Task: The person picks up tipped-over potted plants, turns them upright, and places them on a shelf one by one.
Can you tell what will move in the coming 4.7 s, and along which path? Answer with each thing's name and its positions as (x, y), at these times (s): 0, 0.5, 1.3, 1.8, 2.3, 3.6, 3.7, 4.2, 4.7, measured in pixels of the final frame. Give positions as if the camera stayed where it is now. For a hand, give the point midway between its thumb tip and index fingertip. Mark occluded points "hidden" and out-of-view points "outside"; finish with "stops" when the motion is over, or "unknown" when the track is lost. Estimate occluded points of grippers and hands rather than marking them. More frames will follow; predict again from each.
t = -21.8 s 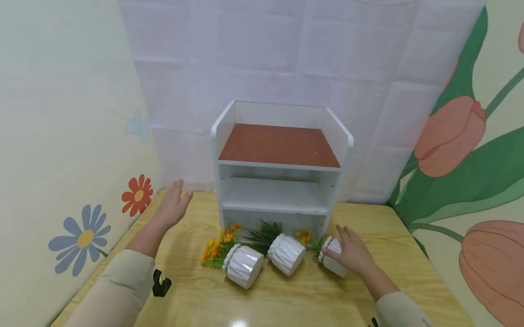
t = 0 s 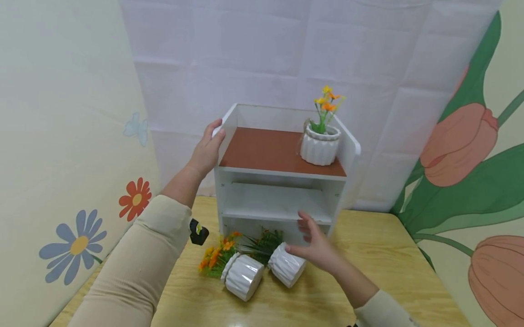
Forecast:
white ribbed pot with green leaves and small red flowers: (282, 261) (282, 261) (282, 261) (280, 260) (280, 260) (287, 262) (288, 263) (295, 265) (301, 267)
right hand: (283, 228) (280, 241) (273, 250) (271, 253) (270, 257) (279, 260) (280, 261) (287, 264) (295, 269)

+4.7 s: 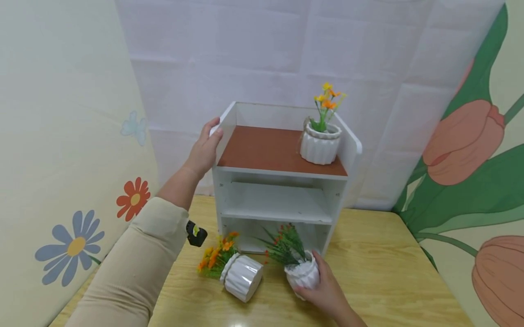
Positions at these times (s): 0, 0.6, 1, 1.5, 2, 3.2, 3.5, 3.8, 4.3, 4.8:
white ribbed pot with green leaves and small red flowers: (300, 269) (306, 272) (309, 274) (312, 277) (313, 278) (314, 279) (313, 279) (312, 279) (312, 273) (311, 255)
right hand: (295, 269) (302, 274) (304, 275) (308, 278) (309, 280) (308, 280) (308, 281) (306, 280) (304, 272) (305, 254)

